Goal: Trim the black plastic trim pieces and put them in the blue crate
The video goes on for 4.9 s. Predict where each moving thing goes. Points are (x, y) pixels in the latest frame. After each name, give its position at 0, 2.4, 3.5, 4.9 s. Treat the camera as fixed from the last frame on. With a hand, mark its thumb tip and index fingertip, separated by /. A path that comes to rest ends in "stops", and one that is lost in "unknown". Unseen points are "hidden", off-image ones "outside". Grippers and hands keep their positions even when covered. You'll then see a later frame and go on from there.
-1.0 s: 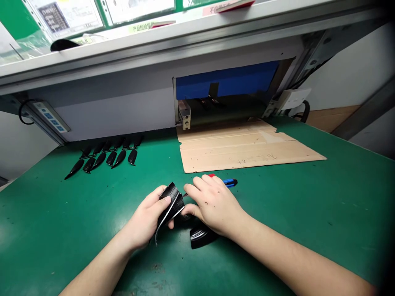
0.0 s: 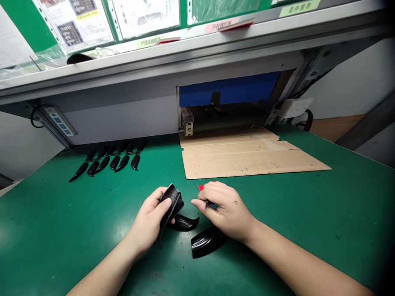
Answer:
blue utility knife: (211, 204) hidden (216, 184) (228, 205)
black plastic trim piece: (184, 223) hidden (164, 195) (146, 193)

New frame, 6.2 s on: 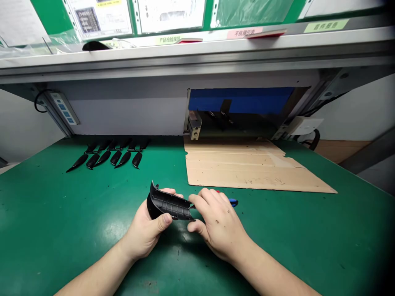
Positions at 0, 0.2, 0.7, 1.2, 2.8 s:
blue utility knife: (225, 203) (228, 206) (233, 210) hidden hidden
black plastic trim piece: (169, 206) (170, 212) (170, 215) (169, 212) (173, 223)
left hand: (170, 216)/(170, 194) (171, 217)/(172, 197) (171, 223)/(171, 201) (172, 217)/(170, 198) (155, 201)/(157, 202)
right hand: (193, 231)/(189, 207) (194, 233)/(199, 219) (194, 236)/(200, 224) (200, 232)/(199, 217) (176, 238)/(174, 228)

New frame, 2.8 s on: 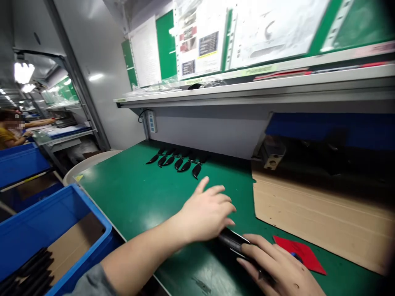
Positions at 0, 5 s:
left hand: (233, 213)/(234, 215) (255, 262)/(253, 265)

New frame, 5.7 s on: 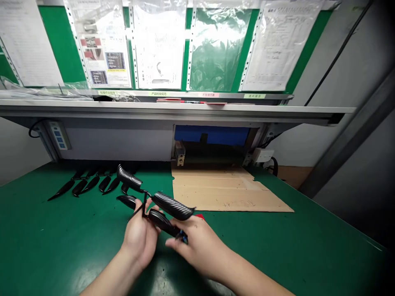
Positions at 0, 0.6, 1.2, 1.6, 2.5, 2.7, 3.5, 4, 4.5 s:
blue utility knife: (183, 237) (222, 216) stops
red square pad: (200, 217) (191, 220) (161, 233) (169, 226) (172, 225) (175, 226) (173, 228) (177, 230) hidden
black plastic molding runner: (145, 205) (134, 232) (144, 241) (146, 242) (145, 245) (145, 253) (142, 256) (147, 289) (168, 268)
black plastic trim piece: (129, 178) (143, 203) (159, 208) (162, 211) (161, 214) (163, 220) (163, 223) outside (216, 281)
black plastic trim piece: (128, 201) (154, 213) (164, 221) (163, 229) (163, 230) (165, 228) (173, 219) (169, 255) (180, 245)
black plastic trim piece: (174, 206) (118, 264) (131, 284) (133, 286) (129, 290) (133, 294) outside hidden hidden
black plastic trim piece: (164, 223) (133, 268) hidden hidden hidden hidden hidden hidden outside
left hand: (142, 200)/(155, 196) (147, 219)/(163, 217) (155, 230)/(148, 269) (158, 236)/(159, 257) (159, 237)/(147, 269) (157, 235)/(157, 269) (159, 241)/(173, 240) (160, 257)/(164, 224) (169, 241)/(163, 256)
right hand: (171, 241)/(168, 231) (197, 229)/(189, 218) (168, 248)/(160, 234) (170, 242)/(162, 230) (172, 242)/(164, 230) (177, 237)/(169, 224) (182, 234)/(171, 232) (171, 264)/(170, 240) (179, 248)/(177, 240)

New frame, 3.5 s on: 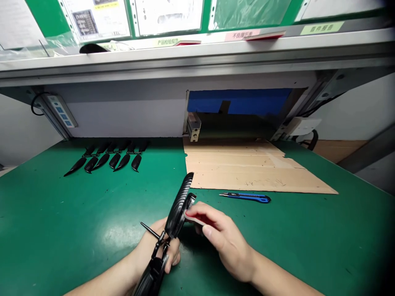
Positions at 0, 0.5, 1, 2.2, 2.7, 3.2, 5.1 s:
red square pad: (196, 220) (199, 218) hidden hidden hidden (206, 227) (206, 227)
black plastic molding runner: (157, 238) (165, 274) (188, 259) (171, 201) (172, 234) (174, 201) hidden
black plastic trim piece: (179, 206) (211, 289) (252, 281) (159, 249) (129, 249) (150, 237) (174, 224)
black plastic trim piece: (190, 202) (187, 241) (198, 229) hidden hidden (222, 198) hidden
black plastic trim piece: (150, 278) hidden hidden (175, 176) (170, 213) (164, 208) (164, 208)
black plastic trim piece: hidden hidden outside (199, 218) (184, 234) (187, 226) (187, 226)
left hand: (175, 224)/(191, 223) (177, 243)/(180, 206) (188, 230)/(180, 243) (167, 201)/(158, 210) (165, 212)/(155, 221) (164, 197)/(161, 208) (178, 226)/(193, 218)
right hand: (206, 224)/(190, 219) (191, 253)/(188, 226) (198, 231)/(195, 224) (196, 226)/(189, 211) (202, 214)/(185, 211) (208, 200)/(212, 204) (175, 233)/(167, 199)

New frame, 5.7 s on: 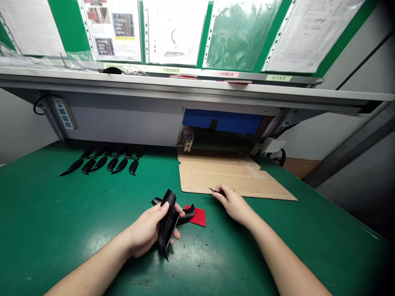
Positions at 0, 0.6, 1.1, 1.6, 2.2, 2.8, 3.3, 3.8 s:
blue utility knife: (220, 192) (210, 201) (212, 204) (194, 212) (212, 206) (212, 205) (215, 208) hidden
black plastic trim piece: (166, 222) (172, 228) (171, 233) (171, 231) (173, 233) (170, 219) (171, 218) (177, 220)
left hand: (171, 202)/(180, 209) (180, 217)/(179, 233) (176, 222)/(175, 237) (177, 219)/(175, 235) (180, 224)/(174, 240) (174, 208)/(179, 214) (178, 210)/(181, 224) (180, 211)/(183, 225)
right hand: (214, 192)/(215, 195) (184, 224)/(183, 208) (180, 223)/(187, 222) (189, 222)/(188, 215) (184, 228)/(190, 226) (179, 226)/(185, 216) (179, 221)/(188, 221) (180, 228)/(186, 234)

